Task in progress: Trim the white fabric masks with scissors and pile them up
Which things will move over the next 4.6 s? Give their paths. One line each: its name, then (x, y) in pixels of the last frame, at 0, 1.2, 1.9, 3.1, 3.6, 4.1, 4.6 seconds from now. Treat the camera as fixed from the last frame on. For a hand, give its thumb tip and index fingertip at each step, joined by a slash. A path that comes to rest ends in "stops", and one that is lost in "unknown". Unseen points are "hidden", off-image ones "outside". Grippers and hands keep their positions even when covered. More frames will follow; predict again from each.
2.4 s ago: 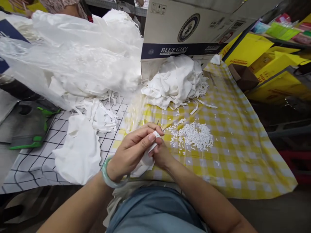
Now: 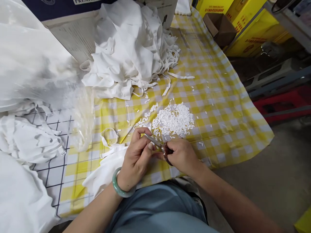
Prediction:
metal scissors: (160, 146) (118, 92) (126, 118) (164, 126) (113, 128) (119, 122) (57, 164)
white fabric mask: (106, 168) (102, 61) hidden hidden hidden hidden hidden
white fabric mask: (22, 197) (22, 197) (3, 169) (104, 142) (104, 136) (107, 137) (80, 166)
left hand: (151, 143)/(154, 153) (108, 97)/(103, 79) outside (113, 106)/(113, 101) (47, 139)/(56, 133) (70, 125)/(72, 130) unknown
right hand: (155, 152)/(170, 156) (119, 100)/(119, 96) (114, 131)/(126, 117) (156, 132)/(155, 123) (101, 141)/(114, 135) (107, 135)/(117, 126) (60, 174)/(63, 159)

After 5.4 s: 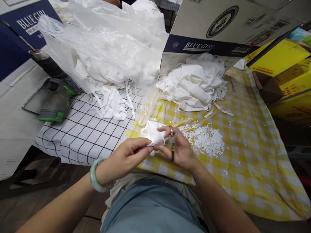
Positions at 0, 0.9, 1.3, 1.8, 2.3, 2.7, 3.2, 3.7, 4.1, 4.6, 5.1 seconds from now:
metal scissors: (173, 139) (174, 127) (179, 114) (186, 138) (187, 147) (188, 148) (195, 152) (210, 149) (157, 123) (168, 121) (217, 116)
white fabric mask: (154, 134) (159, 142) (168, 133) (161, 130) (165, 132) (166, 132) (171, 134) (171, 133) (152, 141) (138, 139) (136, 140)
left hand: (152, 147)/(155, 154) (165, 133)/(169, 146) (173, 143)/(173, 152) (176, 132)/(179, 143) (184, 138)/(188, 148) (186, 139)/(188, 149) (198, 142)/(196, 152) (189, 149)/(183, 163) (142, 138)/(132, 153) (159, 145)/(158, 152) (167, 135)/(171, 132)
right hand: (164, 144)/(167, 135) (162, 135)/(165, 131) (168, 124)/(171, 120) (176, 144)/(184, 142) (182, 156)/(195, 157) (182, 156)/(195, 158) (189, 155)/(201, 163) (197, 150)/(199, 155) (162, 127)/(162, 126) (168, 126)/(167, 123) (189, 124)/(200, 125)

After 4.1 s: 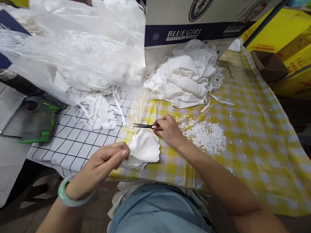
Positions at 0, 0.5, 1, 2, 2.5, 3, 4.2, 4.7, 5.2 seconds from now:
metal scissors: (150, 126) (160, 123) (209, 115) (160, 120) (151, 106) (151, 108) (174, 148) (179, 155) (180, 154)
white fabric mask: (143, 149) (128, 150) (121, 153) (147, 153) (149, 149) (146, 150) (156, 155) (170, 155) (173, 156)
left hand: (127, 151)/(118, 169) (148, 155)/(149, 162) (154, 145)/(160, 138) (126, 146)/(131, 142) (127, 151)/(132, 145) (127, 141)/(130, 137) (155, 138)/(160, 149) (171, 146)/(172, 159) (173, 146)/(177, 158)
right hand: (156, 130)/(155, 129) (161, 129)/(159, 126) (178, 129)/(190, 128) (148, 141)/(155, 132) (140, 129)/(147, 120) (138, 130)/(148, 120) (162, 158)/(173, 153) (171, 169)/(187, 166) (173, 165)/(188, 164)

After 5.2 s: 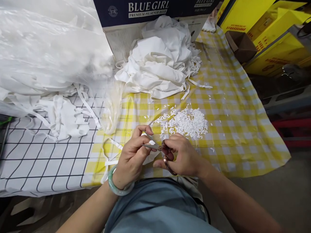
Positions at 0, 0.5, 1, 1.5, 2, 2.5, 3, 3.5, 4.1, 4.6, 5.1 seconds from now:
metal scissors: (161, 149) (168, 146) (186, 146) (132, 162) (187, 25) (151, 105) (135, 123) (119, 146) (132, 140) (161, 149) (160, 153)
white fabric mask: (151, 154) (138, 146) (144, 145) (128, 163) (158, 63) (154, 56) hidden hidden hidden hidden hidden
white fabric mask: hidden hidden hidden hidden hidden hidden (69, 95) (71, 140) (82, 151) (102, 149) (111, 144)
left hand: (150, 143)/(155, 155) (161, 138)/(166, 148) (171, 140)/(171, 153) (123, 164)/(127, 152) (165, 51)/(158, 33) (100, 94)/(102, 92) (97, 116)/(98, 123) (99, 194)/(92, 204) (111, 184)/(125, 186) (142, 145)/(149, 152) (149, 145)/(153, 153)
right hand: (154, 161)/(170, 157) (164, 154)/(177, 156) (178, 152)/(188, 155) (141, 158)/(138, 157) (172, 47)/(180, 43) (142, 115)/(149, 114) (123, 132)/(131, 125) (110, 159)/(107, 149) (115, 163)/(129, 143) (148, 166)/(159, 154) (151, 169)/(168, 162)

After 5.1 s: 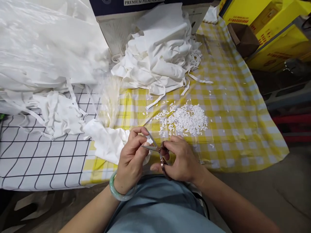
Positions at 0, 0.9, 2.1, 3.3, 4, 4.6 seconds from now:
metal scissors: (159, 150) (162, 148) (201, 152) (127, 131) (103, 160) (99, 132)
white fabric mask: (108, 141) (112, 141) (147, 156) (115, 172) (128, 171) (104, 176)
left hand: (147, 142)/(152, 150) (155, 141)/(157, 151) (95, 164)/(105, 160) (58, 206)/(63, 198) (103, 179)/(100, 182) (76, 188)/(88, 192)
right hand: (150, 166)/(167, 159) (155, 162)/(172, 161) (176, 153)/(186, 154) (120, 139)/(121, 133) (107, 161)/(100, 160) (83, 166)/(98, 150)

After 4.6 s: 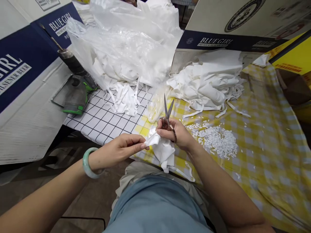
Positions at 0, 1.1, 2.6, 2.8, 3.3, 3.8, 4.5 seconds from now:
metal scissors: (167, 118) (188, 149) (165, 163) (186, 131) (215, 88) (187, 116) (184, 136)
white fabric mask: (161, 148) (182, 152) (164, 144) (182, 118) (227, 67) hidden hidden
white fabric mask: (124, 98) (124, 98) (124, 98) (124, 98) (124, 98) (123, 94) (146, 122)
left hand: (148, 145)/(147, 153) (183, 137)/(184, 147) (157, 153)/(163, 146) (184, 125)/(184, 126) (221, 89)/(219, 84) (150, 93)/(146, 88) (168, 143)/(169, 144)
right hand: (153, 135)/(159, 130) (178, 155)/(192, 159) (172, 168)/(169, 159) (187, 135)/(188, 129) (217, 92)/(216, 95) (179, 121)/(185, 125) (173, 140)/(178, 139)

